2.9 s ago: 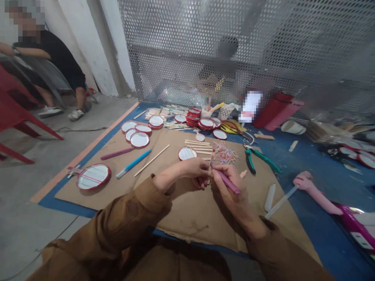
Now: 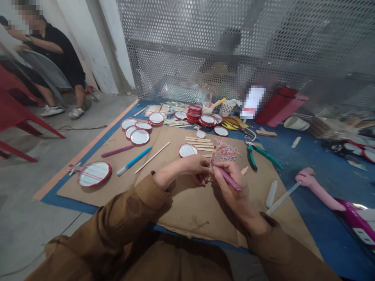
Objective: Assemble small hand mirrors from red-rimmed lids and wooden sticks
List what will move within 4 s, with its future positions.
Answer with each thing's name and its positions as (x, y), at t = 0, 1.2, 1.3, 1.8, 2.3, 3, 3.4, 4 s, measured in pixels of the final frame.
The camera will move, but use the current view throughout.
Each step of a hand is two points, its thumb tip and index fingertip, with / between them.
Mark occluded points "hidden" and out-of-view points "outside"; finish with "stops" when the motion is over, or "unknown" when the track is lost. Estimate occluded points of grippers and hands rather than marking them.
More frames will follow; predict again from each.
purple marker pen: (229, 179) (234, 180) (231, 179) (233, 180) (236, 179) (240, 181) (253, 181) (253, 186)
left hand: (215, 174)/(211, 176) (215, 174)/(209, 176) (215, 174)/(210, 176) (214, 173)/(210, 177) (214, 173)/(210, 176) (215, 175)/(210, 178) (214, 175)/(211, 179) (206, 168)/(206, 173)
right hand: (215, 169)/(213, 168) (217, 168)/(216, 169) (216, 169)/(215, 170) (217, 169)/(216, 169) (220, 168)/(218, 167) (224, 167)/(223, 166) (233, 167)/(232, 161) (258, 180)/(250, 173)

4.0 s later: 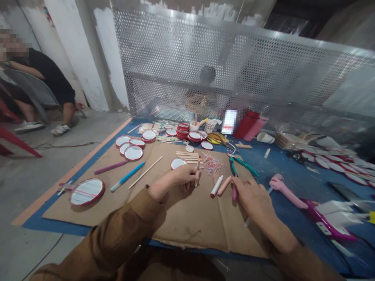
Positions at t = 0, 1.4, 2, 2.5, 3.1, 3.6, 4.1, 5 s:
flat wooden stick with colored markings: (198, 172) (192, 156) (191, 152) (198, 161) (197, 181) stops
purple marker pen: (234, 191) (229, 184) stops
pink hot glue gun: (283, 188) (283, 188) (283, 188) (283, 188) (278, 184) (283, 182) (267, 187) (227, 198)
left hand: (196, 180)/(196, 184) (192, 163)/(195, 167) (194, 157)/(194, 163) (197, 171)/(198, 175) (194, 190)/(192, 196) unknown
right hand: (241, 188)/(234, 181) (197, 172)/(198, 174) (200, 172)/(199, 173) (209, 163)/(209, 164) (284, 192)/(284, 192) (284, 186)/(286, 189) unknown

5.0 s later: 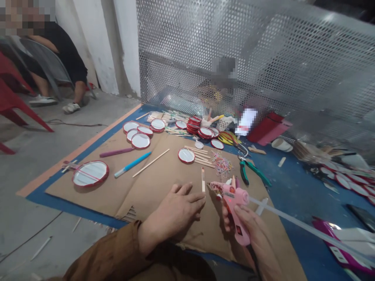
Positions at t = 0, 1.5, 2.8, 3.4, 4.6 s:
pink hot glue gun: (236, 205) (227, 201) (229, 208) (232, 213) (237, 226)
right hand: (229, 204)/(222, 204) (224, 204)/(221, 215) (227, 211)/(221, 215) (228, 216)/(222, 218) (231, 230)/(227, 231)

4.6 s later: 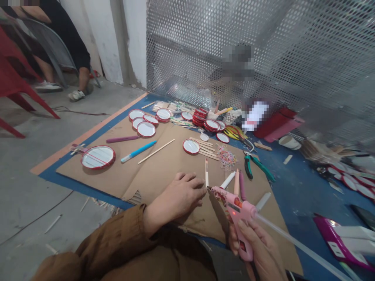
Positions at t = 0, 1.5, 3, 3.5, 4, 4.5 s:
pink hot glue gun: (240, 215) (234, 193) (240, 212) (237, 199) (237, 198) (240, 208)
right hand: (233, 218)/(228, 219) (230, 198)/(226, 200) (234, 215)/(228, 216) (232, 202)/(227, 204) (231, 202)/(227, 204) (233, 211)/(227, 212)

